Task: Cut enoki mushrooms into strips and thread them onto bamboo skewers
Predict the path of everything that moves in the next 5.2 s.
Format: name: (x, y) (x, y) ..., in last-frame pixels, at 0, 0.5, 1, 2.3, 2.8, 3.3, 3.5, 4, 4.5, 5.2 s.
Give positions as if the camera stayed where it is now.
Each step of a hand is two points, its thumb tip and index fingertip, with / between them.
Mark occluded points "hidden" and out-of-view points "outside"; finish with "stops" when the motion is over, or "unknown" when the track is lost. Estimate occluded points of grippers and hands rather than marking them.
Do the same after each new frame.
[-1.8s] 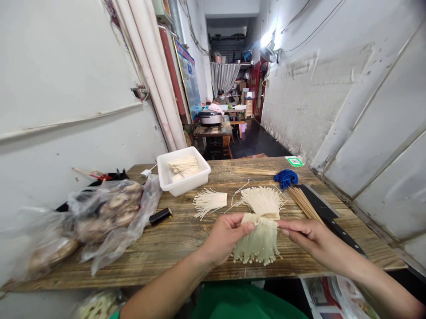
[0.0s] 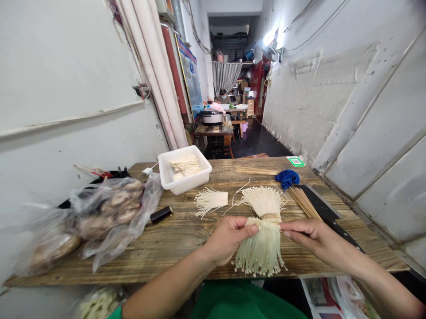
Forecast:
enoki mushroom strip: (261, 245) (262, 249) (262, 250) (240, 242) (237, 186) (222, 192) (226, 195) stops
bamboo skewer: (281, 229) hidden hidden (263, 240) (234, 202) (222, 206) (218, 207) (217, 210) stops
left hand: (262, 229)/(267, 227) (264, 231)/(268, 231) (264, 232)/(269, 235) (248, 227)/(250, 225) (222, 193)/(220, 183) (222, 188)/(219, 185) (223, 186)/(223, 188) (216, 184)/(218, 187) (216, 188)/(219, 188) (212, 189)/(216, 188)
right hand: (283, 234)/(268, 227) (282, 233)/(279, 242) (278, 233)/(281, 244) (269, 247)/(264, 253) (234, 213)/(232, 208) (221, 210)/(217, 207) (220, 210)/(215, 208) (218, 213)/(212, 209) (218, 214)/(213, 209) (217, 215)/(210, 214)

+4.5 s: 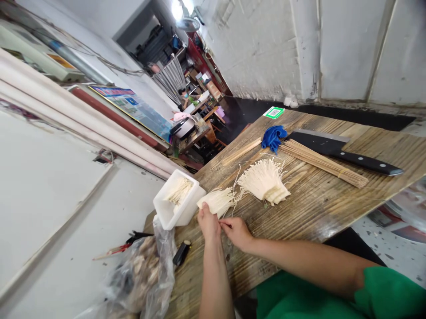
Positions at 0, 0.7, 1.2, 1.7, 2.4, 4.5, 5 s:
enoki mushroom strip: (218, 201) (218, 202) (219, 203) (219, 205) (219, 186) (177, 191) (177, 191)
bamboo skewer: (220, 222) (218, 224) (219, 221) (218, 223) (218, 197) hidden hidden
left hand: (205, 202)/(208, 199) (203, 204)/(207, 200) (203, 203)/(211, 200) (199, 205)/(203, 199) (191, 259)/(192, 250) unknown
right hand: (221, 225)/(214, 223) (221, 227)/(214, 230) (222, 224)/(215, 225) (221, 226)/(214, 227) (217, 203)/(221, 196) (285, 171)/(287, 171) (335, 171)/(339, 172)

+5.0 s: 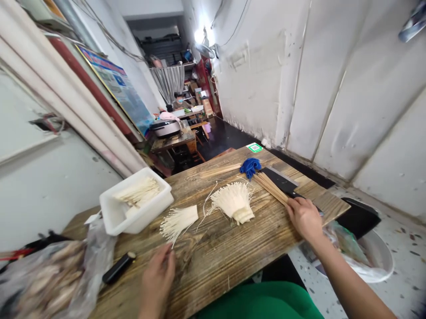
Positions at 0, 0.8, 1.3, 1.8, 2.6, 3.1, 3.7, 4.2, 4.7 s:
enoki mushroom strip: (234, 199) (234, 199) (234, 199) (233, 197) (209, 179) (181, 215) (183, 232) stops
bamboo skewer: hidden (259, 172) (241, 200) (237, 200) (214, 161) (206, 208) stops
left hand: (173, 254)/(172, 245) (225, 216)/(240, 202) (226, 218)/(241, 201) (230, 211)/(234, 194) (202, 170)/(205, 170) (173, 199)/(180, 193) (174, 220)/(184, 212) (176, 221)/(187, 215) (176, 221)/(188, 215)
right hand: (286, 203)/(288, 205) (271, 186)/(273, 184) (246, 206)/(243, 202) (241, 198)/(238, 199) (230, 176)/(225, 169) (228, 200)/(219, 191) (239, 214)/(217, 211) stops

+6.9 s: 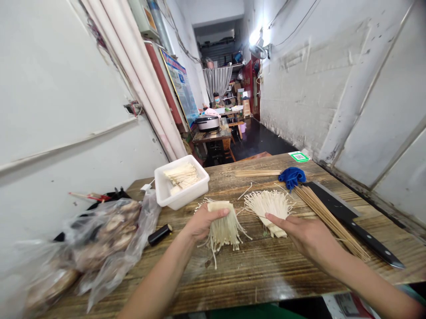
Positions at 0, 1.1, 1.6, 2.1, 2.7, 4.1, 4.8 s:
enoki mushroom strip: (224, 224) (226, 226) (237, 231) (238, 230) (239, 229) (251, 235) (246, 232)
bamboo skewer: (252, 214) (253, 216) (254, 217) (258, 222) (258, 220) (266, 225) (267, 223)
left hand: (230, 211)/(232, 211) (235, 213)/(235, 211) (246, 220)/(244, 218) (248, 221)/(248, 220) (251, 221)/(249, 219) (259, 227)/(261, 224) (255, 225)/(258, 222)
right hand: (289, 227)/(266, 215) (293, 228)/(268, 218) (277, 227)/(260, 219) (275, 227)/(265, 226) (271, 224)/(262, 226) (269, 226)/(265, 234) (283, 226)/(270, 227)

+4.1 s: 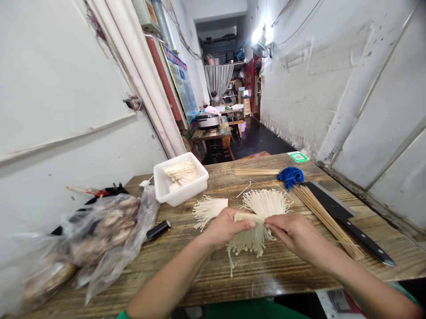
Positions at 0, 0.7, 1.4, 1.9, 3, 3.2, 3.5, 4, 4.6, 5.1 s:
enoki mushroom strip: (250, 231) (245, 228) (251, 222) (250, 296) outside outside outside outside outside (240, 316)
left hand: (258, 223)/(260, 221) (254, 221)/(256, 219) (254, 218)/(253, 206) (244, 306)/(255, 301) outside outside outside outside/(233, 318) outside outside/(237, 294)
right hand: (267, 223)/(263, 231) (281, 223)/(269, 224) (279, 221)/(265, 218) outside/(269, 292) outside unknown

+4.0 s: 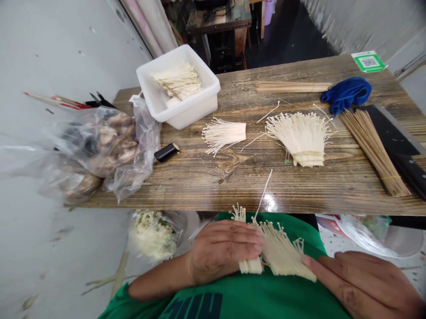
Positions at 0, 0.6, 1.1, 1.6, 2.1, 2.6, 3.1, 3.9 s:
left hand: (259, 274)/(270, 254) (262, 270)/(271, 254) (268, 273)/(272, 229) (255, 261)/(268, 251) (263, 267)/(274, 255) (266, 268)/(274, 259) stops
right hand: (338, 281)/(309, 260) (330, 276)/(300, 254) (329, 266)/(302, 245) (329, 271)/(304, 251) (340, 276)/(318, 257) (336, 270)/(305, 253) (334, 263)/(301, 252) (324, 262)/(297, 249)

